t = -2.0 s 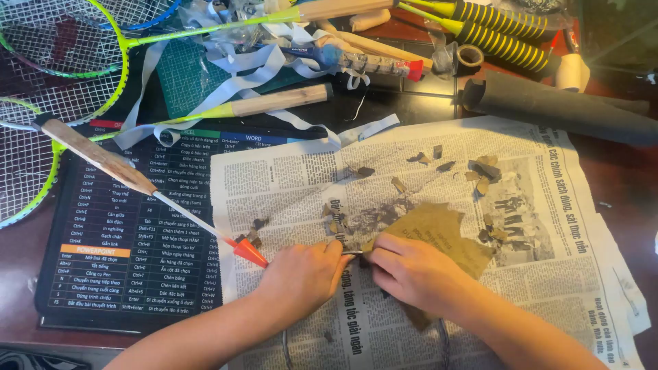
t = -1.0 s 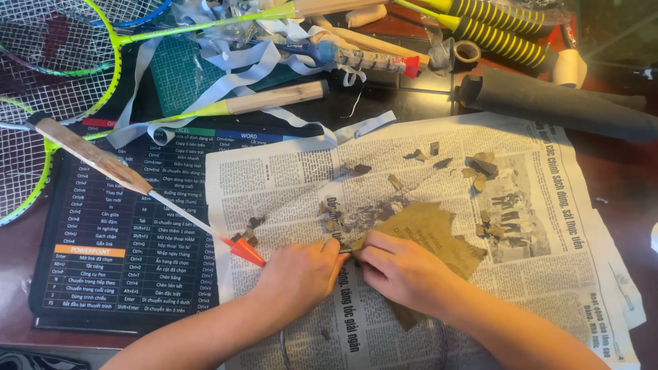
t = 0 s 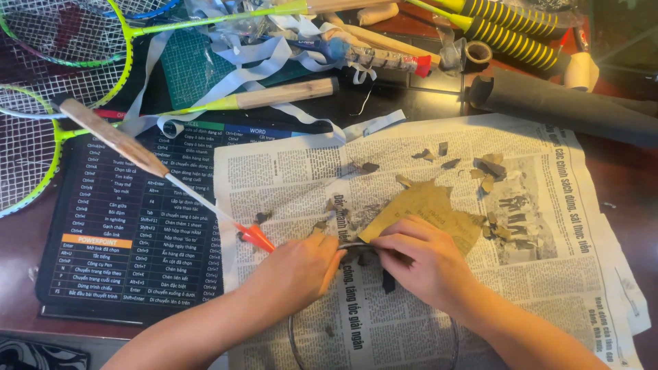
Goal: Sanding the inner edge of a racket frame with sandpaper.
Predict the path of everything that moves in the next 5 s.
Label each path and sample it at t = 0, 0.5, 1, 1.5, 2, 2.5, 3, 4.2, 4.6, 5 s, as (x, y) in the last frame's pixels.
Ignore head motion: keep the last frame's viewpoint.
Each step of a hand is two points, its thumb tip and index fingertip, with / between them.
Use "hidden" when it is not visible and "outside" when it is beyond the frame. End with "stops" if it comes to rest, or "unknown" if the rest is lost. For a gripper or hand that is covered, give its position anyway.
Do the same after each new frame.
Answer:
torn brown sandpaper sheet: (426, 223) (427, 218) (408, 208) (403, 208) (404, 207) (413, 212) (406, 210) (412, 215) (410, 214) (402, 214)
right hand: (381, 255)/(374, 244) (377, 253)/(370, 242) (369, 261)/(360, 247) (366, 266)/(353, 250) (365, 262)/(353, 245) (373, 260)/(362, 244) (368, 262)/(356, 244) (368, 266)/(356, 245) (365, 268)/(354, 248) (362, 269)/(351, 250)

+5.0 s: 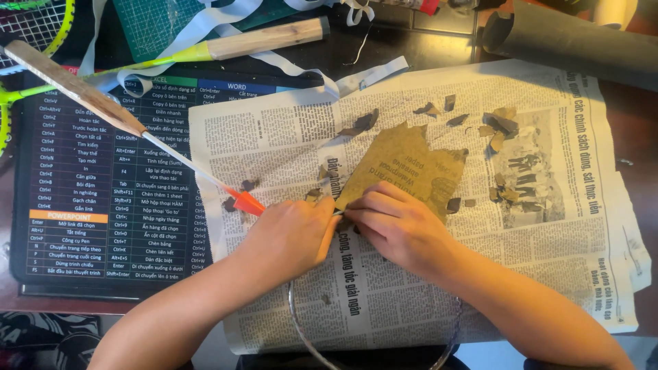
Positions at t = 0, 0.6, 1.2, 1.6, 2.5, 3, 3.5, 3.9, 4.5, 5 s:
torn brown sandpaper sheet: (403, 173) (416, 175) (413, 179) (420, 195) (417, 241) (415, 242) (419, 244) stops
right hand: (360, 233)/(347, 214) (366, 224)/(359, 209) (359, 225)/(354, 211) (376, 223)/(369, 204) (369, 210)/(370, 202) (366, 209)/(367, 198) (369, 209)/(371, 199) (369, 209)/(369, 199) (378, 208)/(381, 198) (372, 209)/(374, 197)

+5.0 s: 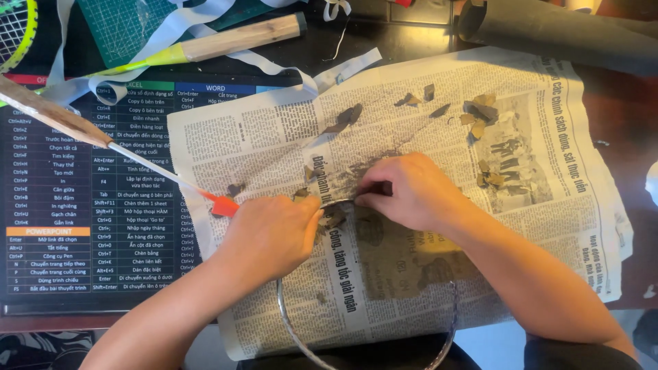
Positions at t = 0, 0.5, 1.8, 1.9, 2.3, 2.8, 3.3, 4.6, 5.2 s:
torn brown sandpaper sheet: (411, 236) (408, 238) (400, 235) (389, 238) (391, 235) (389, 235) (400, 235) (393, 245) (385, 247)
right hand: (361, 203)/(362, 191) (358, 203)/(361, 193) (352, 205)/(351, 195) (337, 208)/(340, 197) (341, 207)/(340, 197) (337, 208)/(336, 197) (347, 206)/(345, 196) (358, 223)/(346, 203) (356, 224)/(340, 206)

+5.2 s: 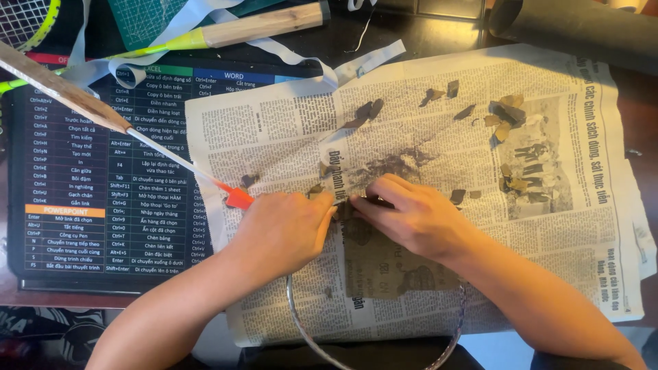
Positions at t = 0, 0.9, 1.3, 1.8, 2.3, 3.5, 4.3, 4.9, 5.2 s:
torn brown sandpaper sheet: (399, 244) (414, 243) (416, 244) (418, 246) (421, 247) (406, 245) (414, 246) (400, 246) (413, 247)
right hand: (370, 219)/(355, 200) (383, 217)/(368, 197) (388, 219)/(370, 199) (391, 222)/(369, 202) (391, 220)/(372, 201) (378, 219)/(354, 199) (388, 218)/(363, 198) (376, 221)/(349, 199) (391, 221)/(363, 199)

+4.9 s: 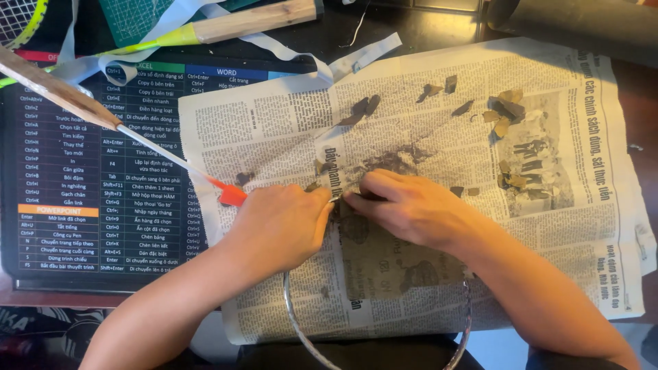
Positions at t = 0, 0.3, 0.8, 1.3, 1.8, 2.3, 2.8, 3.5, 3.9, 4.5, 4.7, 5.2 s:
unstrung racket with wooden handle and orange cone: (232, 195) (234, 197) (236, 195) (239, 193) (243, 188) (242, 189) (239, 180) (238, 193) (236, 198) (235, 202) stops
torn brown sandpaper sheet: (399, 242) (412, 242) (413, 212) (427, 194) (430, 174) (445, 132) (461, 160) (474, 196) (492, 201) (468, 194) (465, 193) (462, 194)
left hand: (329, 208)/(312, 213) (329, 209)/(313, 214) (332, 209)/(315, 211) (334, 212)/(315, 207) (308, 223)/(323, 192) (317, 231)/(346, 197) (331, 218)/(326, 210) (327, 236)/(341, 206) (309, 233)/(348, 203) (304, 238)/(350, 204) stops
right hand: (374, 216)/(346, 195) (389, 216)/(361, 194) (415, 168)/(412, 142) (458, 144)/(476, 116) (437, 269)/(396, 197) (446, 185)/(442, 170) (423, 223)/(412, 200) (412, 217)/(413, 202) (415, 227)/(412, 214) (393, 219)/(397, 211) (391, 220)/(393, 212) (388, 219)/(390, 215)

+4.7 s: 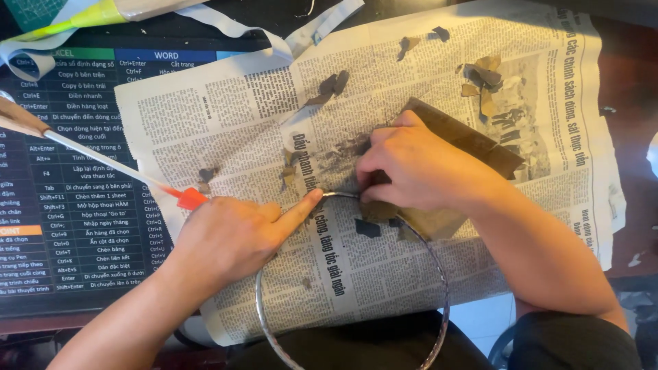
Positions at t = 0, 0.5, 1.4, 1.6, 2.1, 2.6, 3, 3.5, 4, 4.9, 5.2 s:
torn brown sandpaper sheet: (440, 169) (437, 170) (431, 214) (422, 218) (409, 217) (421, 222) (421, 222) (420, 221) (410, 218) (411, 220) (415, 222)
right hand: (365, 202)/(367, 193) (362, 200)/(364, 196) (381, 207)/(382, 192) (374, 201)/(378, 188) (363, 203)/(374, 190) (371, 204)/(381, 194) (373, 203)/(384, 191) (371, 202)/(380, 191) (363, 199)/(373, 189) (364, 201)/(372, 190) (367, 201)/(376, 190)

